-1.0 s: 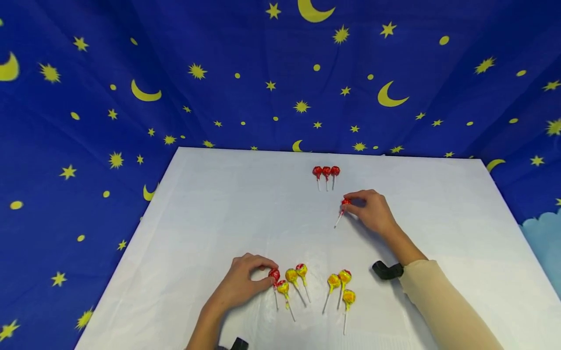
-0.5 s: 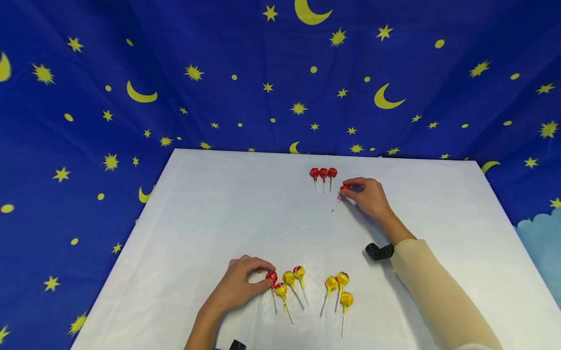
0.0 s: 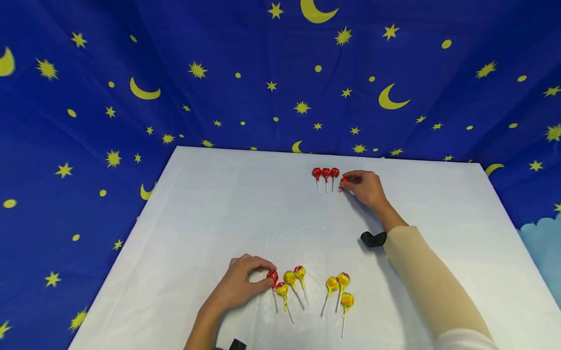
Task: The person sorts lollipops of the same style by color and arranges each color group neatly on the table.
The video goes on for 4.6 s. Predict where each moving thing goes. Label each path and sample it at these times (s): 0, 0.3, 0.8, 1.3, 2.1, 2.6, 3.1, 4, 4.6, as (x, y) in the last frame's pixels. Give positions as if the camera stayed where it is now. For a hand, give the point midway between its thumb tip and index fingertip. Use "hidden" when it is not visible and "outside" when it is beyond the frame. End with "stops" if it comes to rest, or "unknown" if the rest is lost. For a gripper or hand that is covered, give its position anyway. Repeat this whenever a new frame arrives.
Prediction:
right hand: (340, 180) (340, 178) (338, 175) (340, 174) (341, 173) (341, 172) (342, 171) (349, 180) (348, 201)

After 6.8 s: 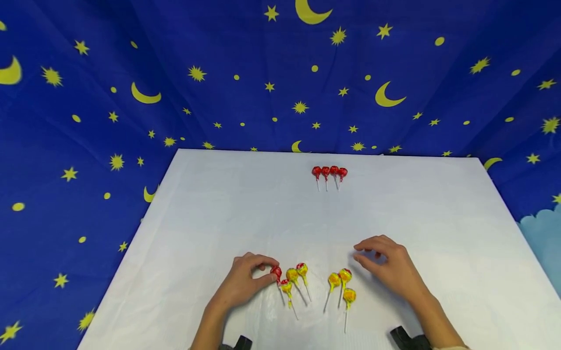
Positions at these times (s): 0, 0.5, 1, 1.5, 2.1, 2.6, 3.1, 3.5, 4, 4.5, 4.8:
red lollipop: (276, 274) (276, 274) (276, 274) (276, 275) (276, 271) (282, 258) (286, 228) (294, 209) (297, 199) (300, 191) (302, 186)
left hand: (276, 271) (276, 271) (277, 271) (278, 273) (275, 269) (283, 256) (287, 226) (293, 207) (297, 197) (300, 187) (302, 182)
right hand: (353, 255) (354, 273) (346, 295) stops

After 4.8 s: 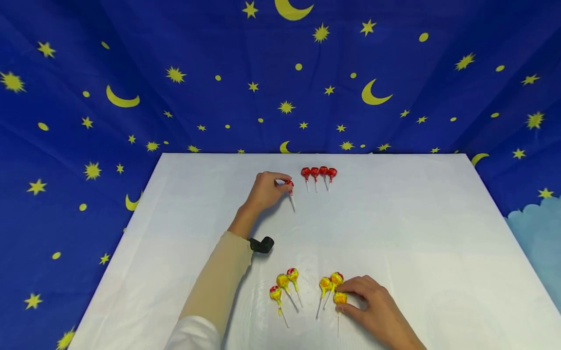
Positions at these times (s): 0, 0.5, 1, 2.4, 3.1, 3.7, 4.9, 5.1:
red lollipop: (290, 188) (294, 180) (294, 177) stops
left hand: (290, 183) (293, 176) (295, 173) (288, 169) (293, 171) (294, 169) (283, 211) (280, 232)

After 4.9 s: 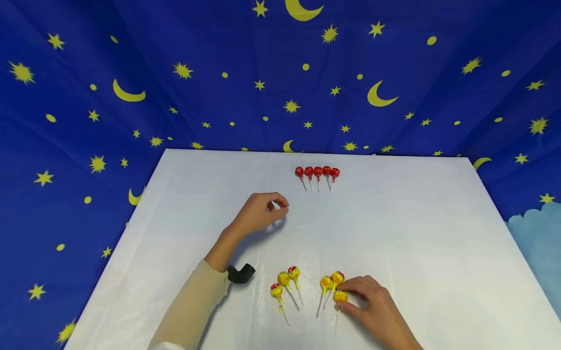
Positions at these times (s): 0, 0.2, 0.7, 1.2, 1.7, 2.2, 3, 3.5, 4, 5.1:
yellow lollipop: (340, 298) (340, 298) (340, 298) (340, 298) (340, 298) (341, 299) (348, 288) (344, 256) (332, 229) (321, 198)
left hand: (287, 210) (283, 230) (276, 261) (278, 286) (276, 289) (276, 287) (274, 290) (273, 289) (275, 288) (278, 287)
right hand: (335, 298) (334, 298) (334, 297) (335, 298) (335, 297) (336, 299) (343, 288) (339, 257) (329, 228) (317, 197)

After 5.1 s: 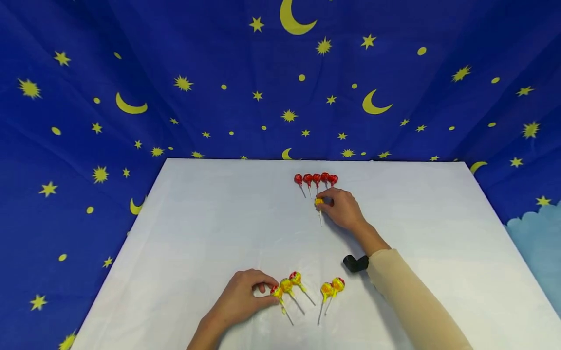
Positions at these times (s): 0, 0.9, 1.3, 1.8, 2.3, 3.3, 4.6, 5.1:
yellow lollipop with red top: (278, 294) (278, 294) (277, 293) (277, 293) (277, 293) (277, 293) (279, 284) (284, 271)
left hand: (277, 293) (277, 293) (276, 293) (277, 293) (277, 293) (277, 293) (278, 285) (283, 272)
right hand: (315, 202) (316, 200) (324, 217) (328, 234) (329, 254) (333, 285) stops

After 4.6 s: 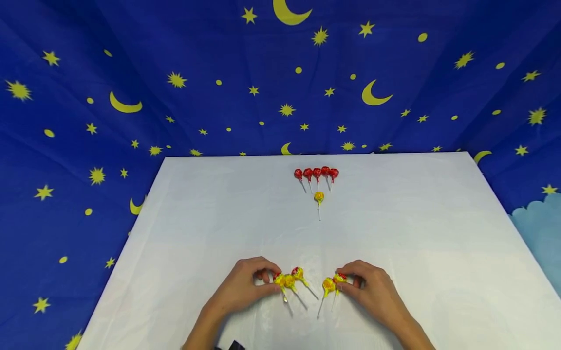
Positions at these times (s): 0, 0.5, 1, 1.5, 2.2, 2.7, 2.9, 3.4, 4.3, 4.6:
yellow lollipop with red top: (280, 281) (285, 268) (291, 260) (296, 254) (297, 248) (298, 243) (299, 239) (301, 228) (302, 218) (303, 216)
left hand: (279, 282) (284, 269) (291, 261) (295, 255) (296, 249) (297, 242) (297, 239) (300, 228) (301, 217) (302, 215)

